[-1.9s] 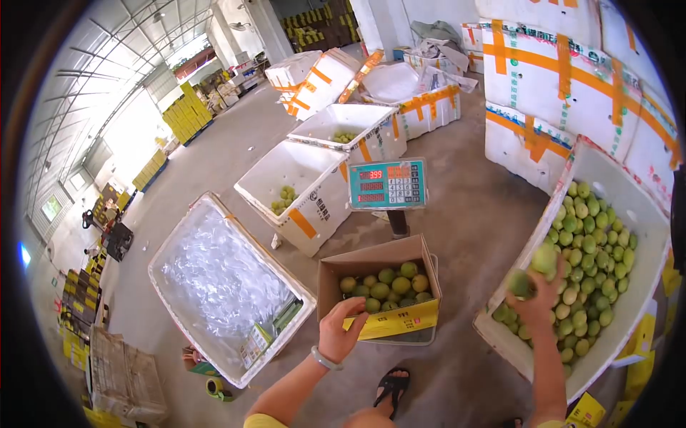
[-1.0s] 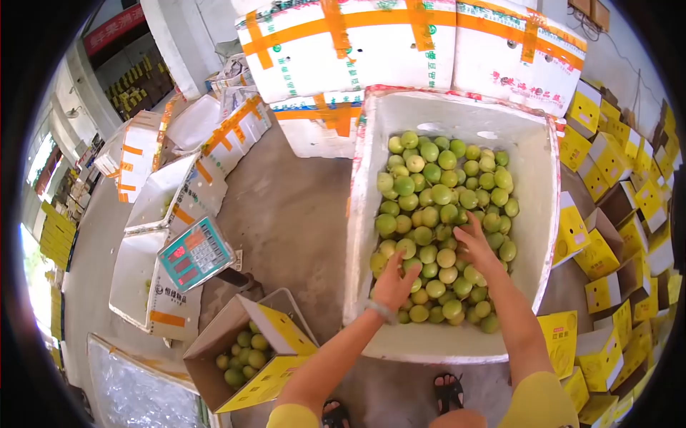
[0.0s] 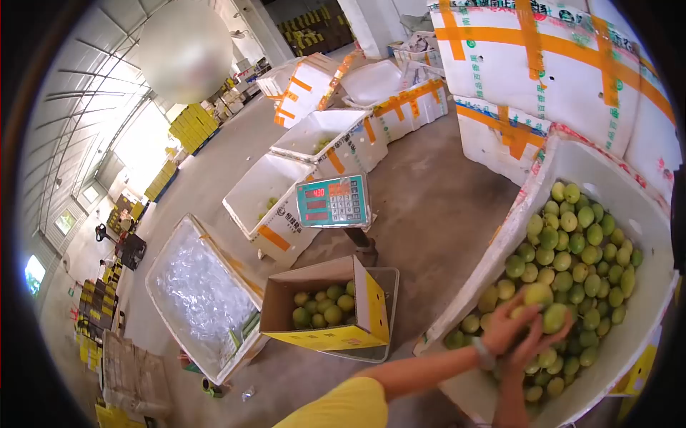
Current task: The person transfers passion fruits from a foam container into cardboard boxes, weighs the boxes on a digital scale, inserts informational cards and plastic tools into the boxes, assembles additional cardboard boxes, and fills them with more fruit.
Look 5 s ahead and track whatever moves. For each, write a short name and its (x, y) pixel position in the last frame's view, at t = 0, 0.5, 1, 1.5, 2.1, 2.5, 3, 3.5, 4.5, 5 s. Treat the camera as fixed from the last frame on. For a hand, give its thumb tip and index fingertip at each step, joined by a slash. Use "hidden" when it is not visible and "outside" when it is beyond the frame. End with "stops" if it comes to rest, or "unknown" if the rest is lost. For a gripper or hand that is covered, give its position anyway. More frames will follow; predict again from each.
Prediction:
handful of green passion fruits: (541, 307) (331, 285) hidden hidden hidden hidden hidden hidden hidden hidden
yellow carton of green passion fruits: (325, 308) (325, 308) (325, 308) (327, 311) (314, 348) (281, 397) (223, 419) (233, 421) (202, 417) (202, 417)
plastic tool in clear wrapper: (249, 394) (249, 394) (249, 394) (249, 394) (249, 394) (249, 394) (249, 394) (234, 385) (207, 397) (190, 388)
plastic tool in clear wrapper: hidden hidden hidden hidden hidden hidden hidden hidden (197, 348) (173, 379)
left hand: (531, 308)/(528, 294) (305, 290)/(300, 275) (237, 373)/(235, 367) outside outside outside outside outside (197, 392)/(200, 390) (180, 387)/(185, 381)
right hand: (539, 317)/(563, 309) (327, 291)/(349, 268) (533, 319)/(557, 306) (326, 337)/(310, 310) (282, 388)/(286, 383) outside outside (232, 387)/(222, 379) (212, 355)/(213, 343) (189, 381)/(190, 377)

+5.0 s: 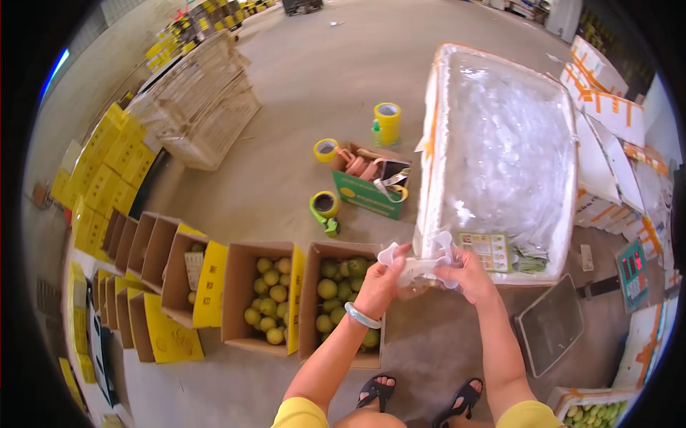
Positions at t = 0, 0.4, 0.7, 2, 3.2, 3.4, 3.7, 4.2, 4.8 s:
yellow carton of green passion fruits: (344, 303) (344, 303) (344, 303) (344, 303) (344, 303) (344, 303) (344, 303) (338, 272) (300, 223)
yellow carton of yellowish passion fruits: (263, 297) (263, 297) (263, 297) (263, 297) (263, 297) (263, 297) (263, 297) (267, 275) (249, 205)
plastic tool in clear wrapper: (399, 263) (251, 283) (269, 292) (269, 292) hidden hidden hidden hidden hidden
plastic tool in clear wrapper: (439, 262) (339, 287) (359, 302) (359, 302) hidden hidden hidden hidden hidden
stack of printed cards: (483, 253) (483, 253) (483, 253) (430, 292) (352, 301) (439, 252) (480, 238) stops
printed information card: hidden hidden hidden (439, 317) (223, 297) stops
printed information card: hidden hidden hidden hidden (339, 299) (349, 307) (248, 195) stops
left hand: (401, 260)/(408, 248) (245, 284)/(251, 281) (261, 301)/(242, 281) (414, 292)/(418, 291) (318, 308)/(318, 305) (331, 311)/(323, 302) (308, 315)/(266, 291) (304, 291)/(300, 273) (261, 219)/(262, 200)
right hand: (436, 269)/(437, 260) (352, 298)/(350, 283) (411, 274)/(421, 250) (443, 291)/(445, 272) (359, 297)/(358, 284) (448, 247)/(453, 233) (501, 242)/(526, 228) (343, 347)/(370, 309) (283, 280)/(321, 258)

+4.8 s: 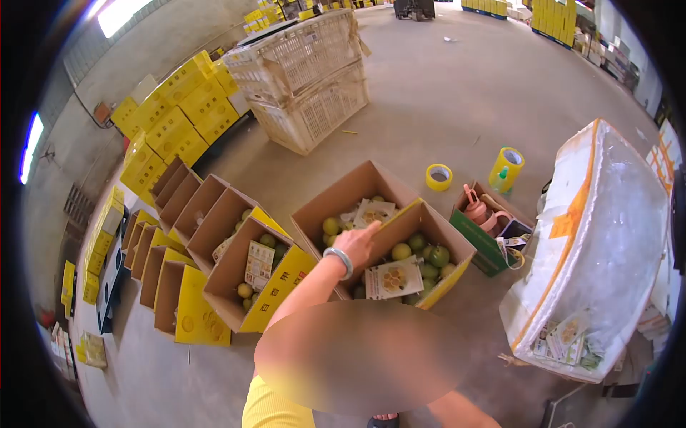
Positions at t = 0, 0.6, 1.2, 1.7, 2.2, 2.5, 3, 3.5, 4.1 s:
yellow carton of green passion fruits: (413, 262) (366, 203) (345, 194) (354, 190) (359, 182) (324, 169) (329, 158) stops
yellow carton of yellowish passion fruits: (348, 214) (301, 185) (297, 189) (308, 192) (319, 179) (281, 161) (277, 147) stops
green tape dispenser: (427, 246) (427, 246) (427, 246) (427, 246) (427, 246) (427, 246) (427, 246) (411, 188) (424, 168)
left hand: (370, 243)/(376, 222) (378, 259)/(369, 238) (347, 246)/(351, 240) (287, 194)/(263, 182) (287, 175)/(283, 169) (309, 215)/(306, 197) (381, 309)/(372, 274) stops
right hand: (378, 324)/(422, 307) (369, 244)/(391, 230) (363, 234)/(383, 215) (382, 232)/(395, 217) (371, 232)/(388, 219) (327, 199)/(342, 197) (405, 226)/(408, 210) (411, 206)/(412, 197) (425, 185)/(426, 179)

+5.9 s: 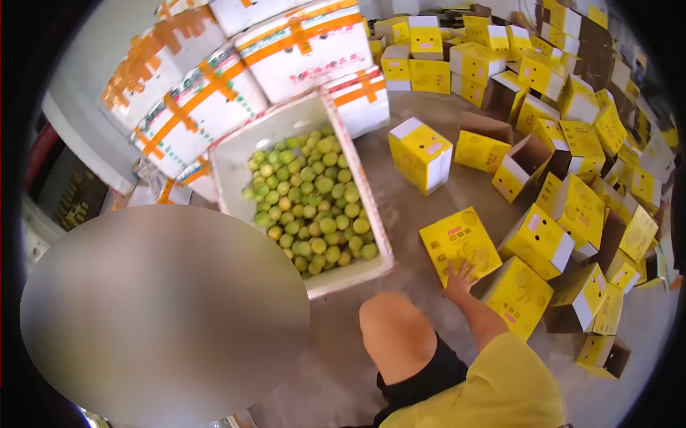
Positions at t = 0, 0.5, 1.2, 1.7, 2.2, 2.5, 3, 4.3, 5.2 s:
empty yellow carton: (420, 155) (420, 155) (420, 155) (420, 155) (431, 138) (495, 159) (548, 95) (548, 95) hidden

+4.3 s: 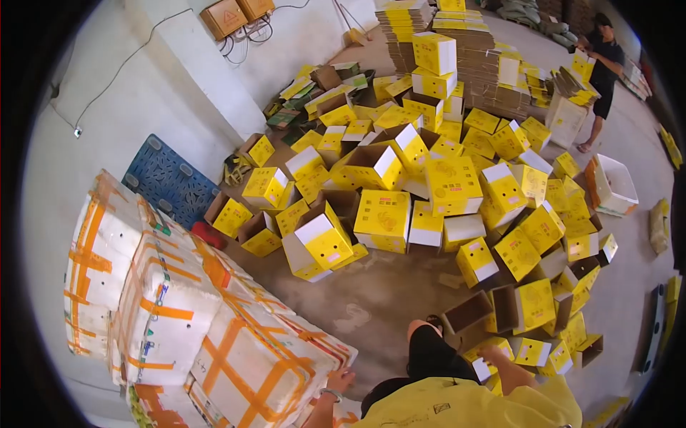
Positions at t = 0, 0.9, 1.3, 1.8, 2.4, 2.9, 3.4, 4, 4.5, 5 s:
empty yellow carton: (325, 238) (319, 228) (334, 271) (363, 327) (385, 381) (377, 389) hidden hidden hidden hidden
empty yellow carton: (383, 219) (390, 214) (375, 246) (397, 300) (404, 348) (392, 351) stops
pair of empty yellow cartons: hidden (333, 205) (333, 205) (332, 224) (342, 260) (377, 298) (390, 374) (380, 381) stops
empty yellow carton: hidden hidden (389, 235) (389, 235) (389, 235) (389, 235) (389, 235) (389, 235) (390, 247) (374, 277)
left hand: (353, 376)/(350, 371) (334, 226)/(327, 228) (360, 267)/(356, 271) (393, 308)/(391, 314) (405, 361)/(406, 367) (397, 366)/(397, 374) (398, 416)/(390, 420) (373, 292)/(359, 291) (385, 264)/(378, 267) (393, 277)/(390, 279)
right hand: (475, 359)/(478, 356) (365, 210)/(357, 210) (378, 219)/(378, 218) (335, 225)/(325, 210) (350, 247)/(340, 249) (384, 287)/(375, 288) (410, 378)/(407, 377) (437, 198)/(432, 183) (450, 173)/(442, 160) (459, 203)/(448, 189)

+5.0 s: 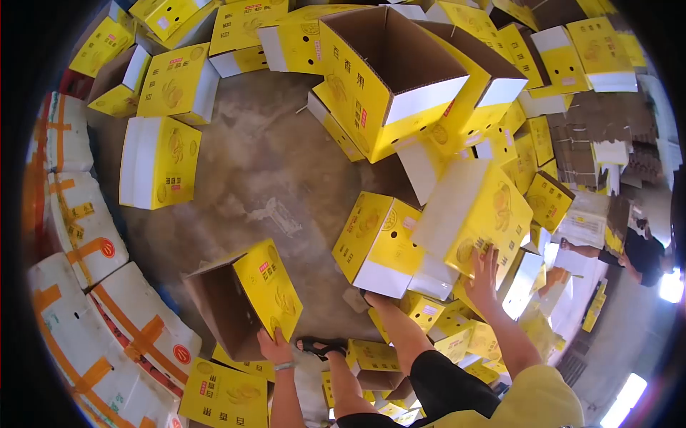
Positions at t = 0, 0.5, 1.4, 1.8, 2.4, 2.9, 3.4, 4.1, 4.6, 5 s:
empty yellow carton: (244, 302) (296, 339) (303, 362) (296, 354) (301, 360) (301, 360) (301, 360) (301, 360) hidden hidden
empty yellow carton: (475, 219) (477, 223) (229, 324) (229, 318) (229, 318) (229, 318) (229, 318) hidden hidden hidden
empty yellow carton: (378, 244) (378, 244) (378, 244) (378, 232) (297, 276) (315, 272) (358, 373) outside outside outside
pair of empty yellow cartons: (418, 83) (418, 83) (418, 83) (418, 83) (410, 72) (390, 86) (296, 138) (231, 340) (201, 422) outside
left hand: (279, 329)/(271, 328) (315, 369)/(307, 369) (322, 357)/(307, 358) (306, 348)/(278, 349) (327, 291)/(311, 278) (330, 313)/(328, 306) outside outside outside outside
right hand: (464, 283)/(475, 249) (511, 240)/(505, 232) (254, 356)/(245, 341) (342, 274)/(340, 267) (417, 64)/(439, 20) (442, 111)/(440, 91) (380, 277)/(388, 203) outside outside unknown

